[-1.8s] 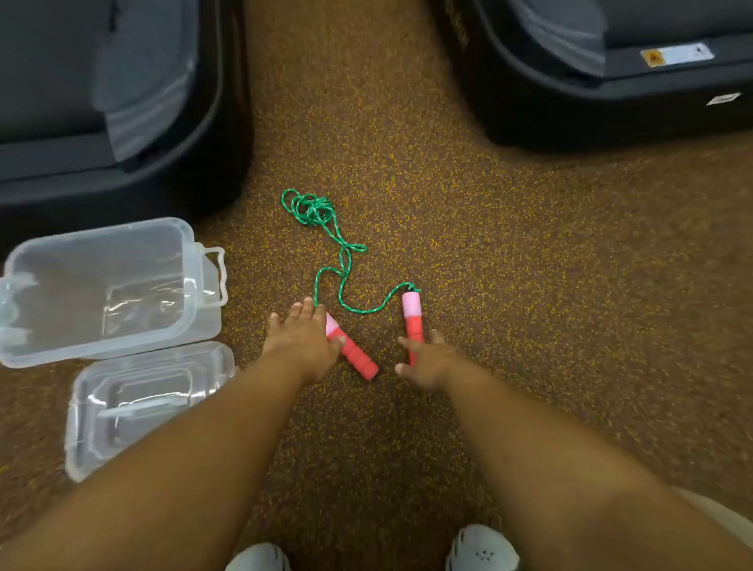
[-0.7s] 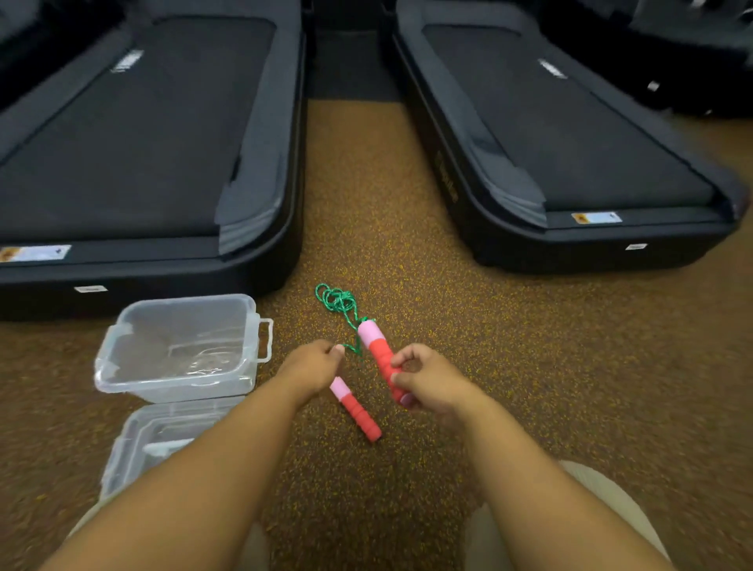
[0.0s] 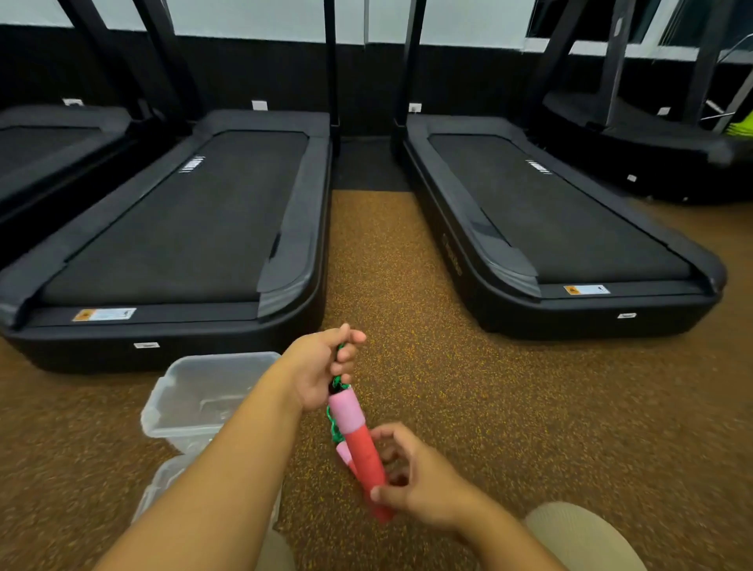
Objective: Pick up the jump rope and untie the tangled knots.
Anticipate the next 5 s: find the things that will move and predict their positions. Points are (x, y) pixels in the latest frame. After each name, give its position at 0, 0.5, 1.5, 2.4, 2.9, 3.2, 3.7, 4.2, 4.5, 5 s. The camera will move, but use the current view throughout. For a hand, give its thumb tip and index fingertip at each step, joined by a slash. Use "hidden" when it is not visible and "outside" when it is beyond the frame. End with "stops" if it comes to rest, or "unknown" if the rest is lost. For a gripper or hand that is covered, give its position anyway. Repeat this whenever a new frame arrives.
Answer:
green jump rope with red and pink handles: (351, 424) (352, 424) (340, 402) (357, 411) (376, 349) (370, 320) (379, 323) (374, 312) (383, 306) (379, 296)
left hand: (349, 327)/(363, 340) (391, 300)/(387, 339) (361, 310)/(384, 224) (385, 251)/(439, 236) (388, 179)/(409, 106) (353, 109)/(377, 28) (357, 142)/(397, 99) (394, 236)/(411, 177) (387, 266)/(405, 225) (378, 230)/(397, 197)
right hand: (371, 498)/(364, 442) (388, 327)/(382, 312) (353, 364)/(345, 359) (390, 276)/(389, 287) (394, 339)/(386, 339) (406, 373)/(409, 376) (419, 353)/(426, 371) (400, 271)/(385, 275) (414, 247)/(395, 241) (463, 254)/(445, 258)

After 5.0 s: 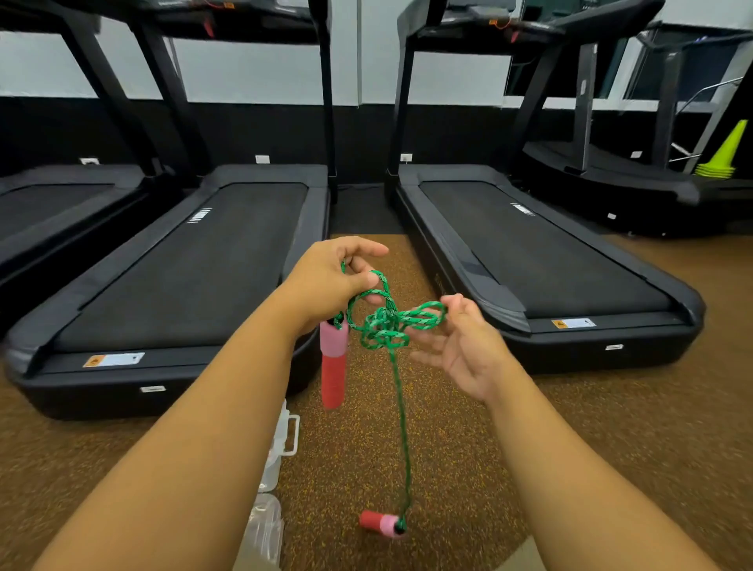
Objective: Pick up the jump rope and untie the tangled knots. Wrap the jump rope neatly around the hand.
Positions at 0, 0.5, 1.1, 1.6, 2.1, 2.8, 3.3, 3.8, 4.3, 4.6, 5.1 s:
green jump rope with red and pink handles: (374, 336) (368, 330) (362, 353) (355, 354) (338, 358) (353, 359) (334, 340) (352, 370) (349, 355) (343, 331) (338, 340)
left hand: (371, 280)/(386, 253) (345, 252)/(354, 224) (352, 247)/(360, 217) (348, 210)/(396, 214) (336, 190)/(404, 204) (348, 202)/(423, 211) (317, 192)/(360, 176) (349, 244)/(392, 232) (349, 225)/(393, 207) (312, 199)/(341, 169) (324, 223)/(338, 193)
right hand: (444, 297)/(430, 300) (425, 335)/(412, 343) (439, 366)/(441, 338) (402, 250)/(365, 252) (424, 262)/(362, 269) (395, 274)/(376, 271) (359, 335)/(341, 307) (357, 268)/(366, 268) (392, 296)/(373, 288) (368, 351)/(356, 308) (348, 341)/(348, 346)

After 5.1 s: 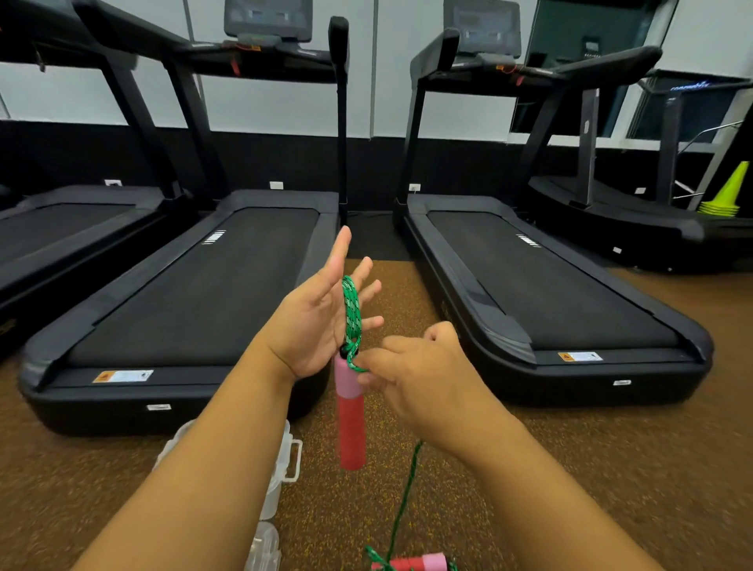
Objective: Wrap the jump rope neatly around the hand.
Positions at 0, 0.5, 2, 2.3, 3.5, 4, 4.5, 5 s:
green jump rope with red and pink handles: (352, 365) (358, 378) (354, 382) (361, 385) (344, 365) (358, 387) (368, 376) (373, 347)
left hand: (344, 256)/(356, 227) (352, 260)/(391, 241) (352, 262)/(386, 246) (332, 247)/(383, 226) (301, 235)/(325, 205) (361, 263)/(380, 236) (359, 245)/(392, 216) (357, 219)/(370, 190)
right hand: (362, 367)/(361, 371) (401, 282)/(390, 280) (380, 279)/(389, 282) (413, 271)/(399, 269) (352, 417)/(376, 426) (365, 296)/(381, 300) (403, 269)/(388, 275) (385, 314)/(366, 301)

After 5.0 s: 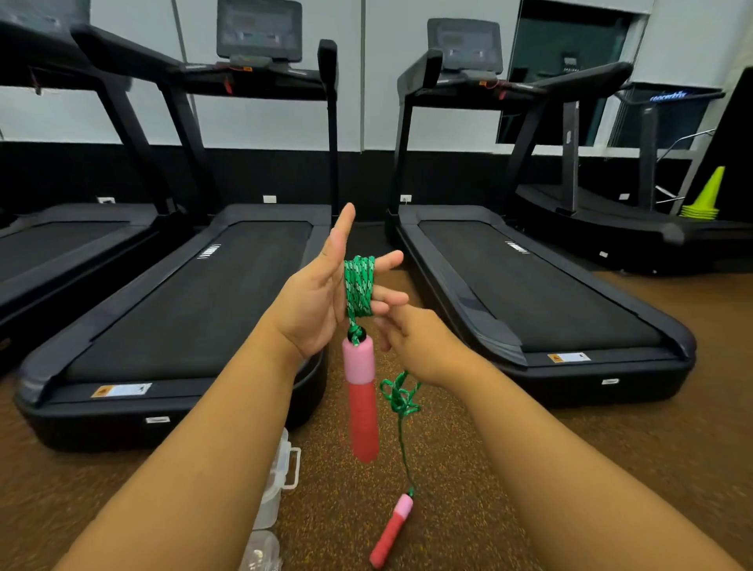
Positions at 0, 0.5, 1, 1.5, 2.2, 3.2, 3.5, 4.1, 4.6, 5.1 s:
green jump rope with red and pink handles: (365, 347) (349, 342) (355, 361) (362, 348) (361, 336) (369, 344) (371, 323) (346, 294) (341, 297) (349, 329)
left hand: (347, 230)/(359, 204) (344, 246)/(342, 211) (374, 284)/(381, 237) (385, 294)/(386, 220) (365, 253)/(367, 206) (379, 286)/(383, 291) (350, 266)/(357, 271) (307, 241)/(316, 245) (321, 244)/(330, 249) (339, 252)/(349, 256)
right hand: (376, 317)/(358, 306) (354, 329)/(358, 331) (374, 301)/(375, 300) (412, 274)/(398, 314) (414, 344)/(397, 330) (412, 318)/(416, 316) (409, 319)/(404, 293) (445, 374)/(440, 379) (447, 405)/(444, 390) (370, 305)/(350, 291)

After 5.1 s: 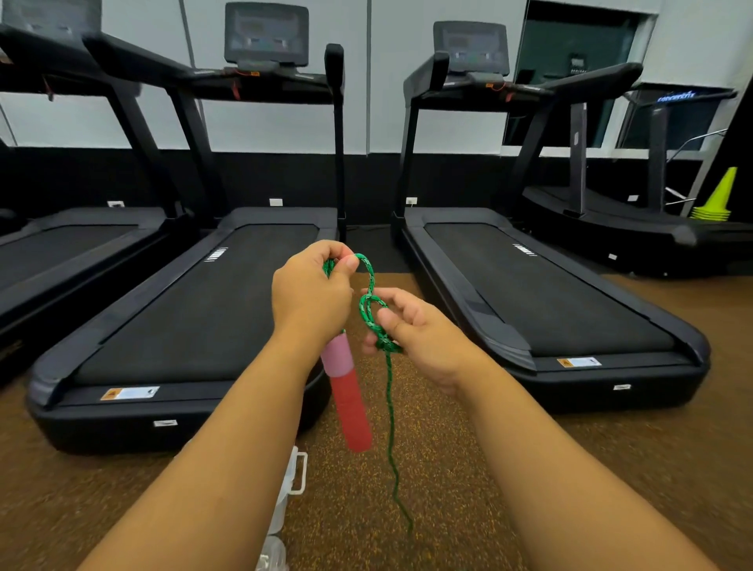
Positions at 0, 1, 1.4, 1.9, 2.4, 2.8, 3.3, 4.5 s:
green jump rope with red and pink handles: (359, 336) (368, 290) (368, 350) (346, 316) (353, 322) (342, 329) (355, 353) (346, 340)
left hand: (349, 257)/(359, 261) (318, 224)/(326, 226) (372, 278)/(378, 283) (333, 234)/(357, 221) (376, 265)/(378, 203) (337, 241)/(346, 206) (335, 245)/(377, 230) (328, 250)/(353, 221)
right hand: (380, 311)/(359, 296) (437, 407)/(430, 387) (400, 290)/(379, 283) (387, 291)/(380, 280) (366, 327)/(362, 321) (350, 352)/(361, 357) (381, 272)/(380, 271) (350, 297)/(362, 306)

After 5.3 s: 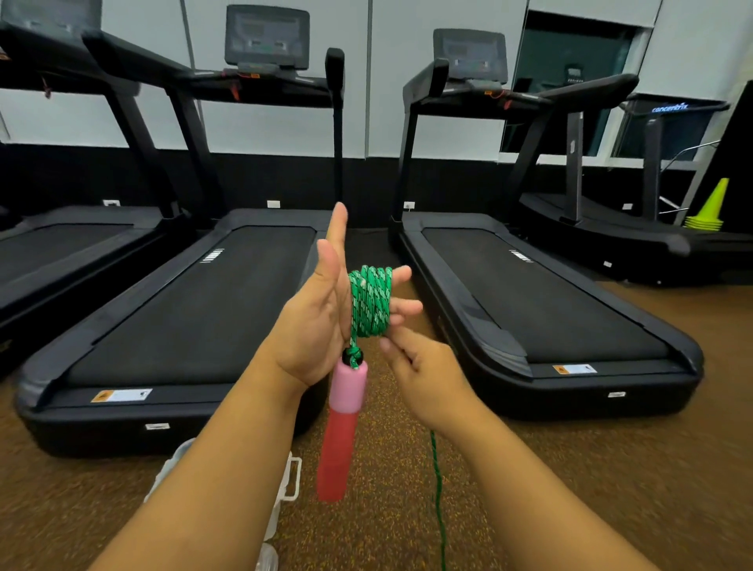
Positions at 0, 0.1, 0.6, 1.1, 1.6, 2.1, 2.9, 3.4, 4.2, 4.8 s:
green jump rope with red and pink handles: (365, 336) (361, 329) (355, 343) (370, 355) (372, 329) (364, 327) (372, 353) (372, 322) (358, 347) (370, 342)
left hand: (333, 244)/(350, 205) (326, 241)/(337, 200) (333, 260)/(346, 231) (351, 262)/(379, 233) (353, 249)/(343, 202) (347, 250)/(339, 198) (347, 255)/(387, 230) (324, 226)/(353, 192) (357, 255)/(342, 204) (349, 240)/(374, 208)
right hand: (381, 342)/(364, 329) (372, 353)/(360, 329) (362, 338)/(372, 344) (399, 274)/(397, 275) (379, 333)/(378, 339) (362, 340)/(366, 341) (398, 269)/(391, 270) (388, 309)/(382, 320) (355, 321)/(361, 329) (392, 268)/(382, 273)

